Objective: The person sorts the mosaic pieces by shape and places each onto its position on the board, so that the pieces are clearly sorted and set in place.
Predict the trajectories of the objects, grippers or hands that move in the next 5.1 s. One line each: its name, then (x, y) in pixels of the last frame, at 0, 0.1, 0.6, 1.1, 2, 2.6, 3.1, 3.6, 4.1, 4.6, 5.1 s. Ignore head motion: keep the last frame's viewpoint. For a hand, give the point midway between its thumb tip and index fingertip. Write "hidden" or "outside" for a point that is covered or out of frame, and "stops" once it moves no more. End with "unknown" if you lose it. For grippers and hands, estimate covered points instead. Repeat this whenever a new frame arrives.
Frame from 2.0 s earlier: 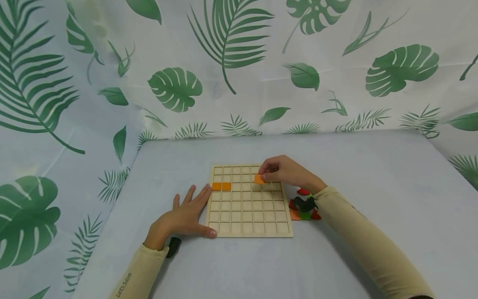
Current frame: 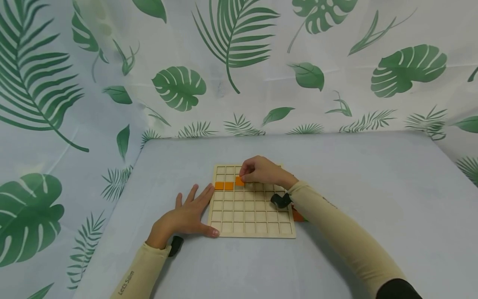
right hand: (249, 179) (249, 179) (249, 182) (249, 184) (248, 183) (248, 182) (249, 175) (259, 170) (272, 169) (285, 169) (299, 173)

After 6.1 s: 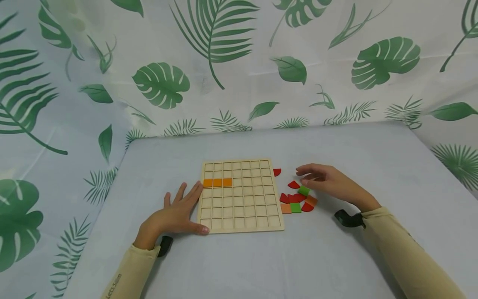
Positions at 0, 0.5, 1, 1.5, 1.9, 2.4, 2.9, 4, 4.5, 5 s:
peach square tile: (311, 201) (311, 201) (311, 201) (311, 201) (310, 199) (312, 194) (314, 195) (315, 195) (312, 191) (306, 188)
right hand: (305, 177) (309, 185) (310, 189) (311, 189) (316, 195) (318, 194) (321, 193) (323, 190) (321, 187) (315, 184)

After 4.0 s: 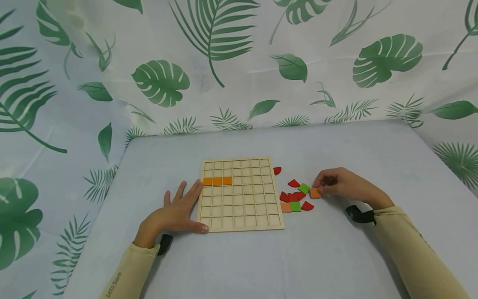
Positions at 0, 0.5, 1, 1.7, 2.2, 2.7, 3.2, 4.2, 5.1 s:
peach square tile: (315, 194) (313, 190) (306, 187) (294, 180) (283, 175) (273, 175) (263, 172) (247, 171) (239, 174)
right hand: (323, 189) (322, 186) (316, 183) (302, 175) (293, 172) (283, 171) (273, 169) (257, 167) (249, 171)

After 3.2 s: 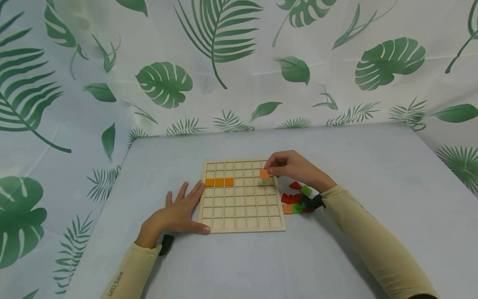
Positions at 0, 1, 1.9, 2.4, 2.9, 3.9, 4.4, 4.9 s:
peach square tile: (265, 174) (249, 172) (241, 175) (239, 179) stops
right hand: (274, 170) (259, 168) (251, 172) (249, 176) (248, 176) (248, 178) (248, 178) (256, 172)

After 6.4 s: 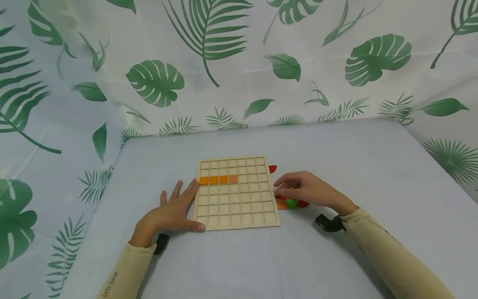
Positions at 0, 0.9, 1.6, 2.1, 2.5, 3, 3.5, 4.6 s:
peach square tile: (282, 204) (282, 204) (281, 204) (281, 202) (282, 201) (278, 193) (270, 186) (255, 177)
right hand: (284, 191) (291, 196) (289, 206) (289, 203) (290, 196) (286, 190) (279, 181) (264, 172)

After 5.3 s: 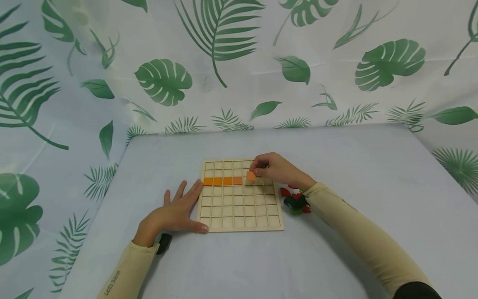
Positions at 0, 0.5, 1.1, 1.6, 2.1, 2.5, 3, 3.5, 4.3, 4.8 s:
right hand: (260, 172) (258, 170) (256, 174) (256, 176) (255, 178) (255, 178) (263, 172) (275, 172) (298, 179) (309, 182)

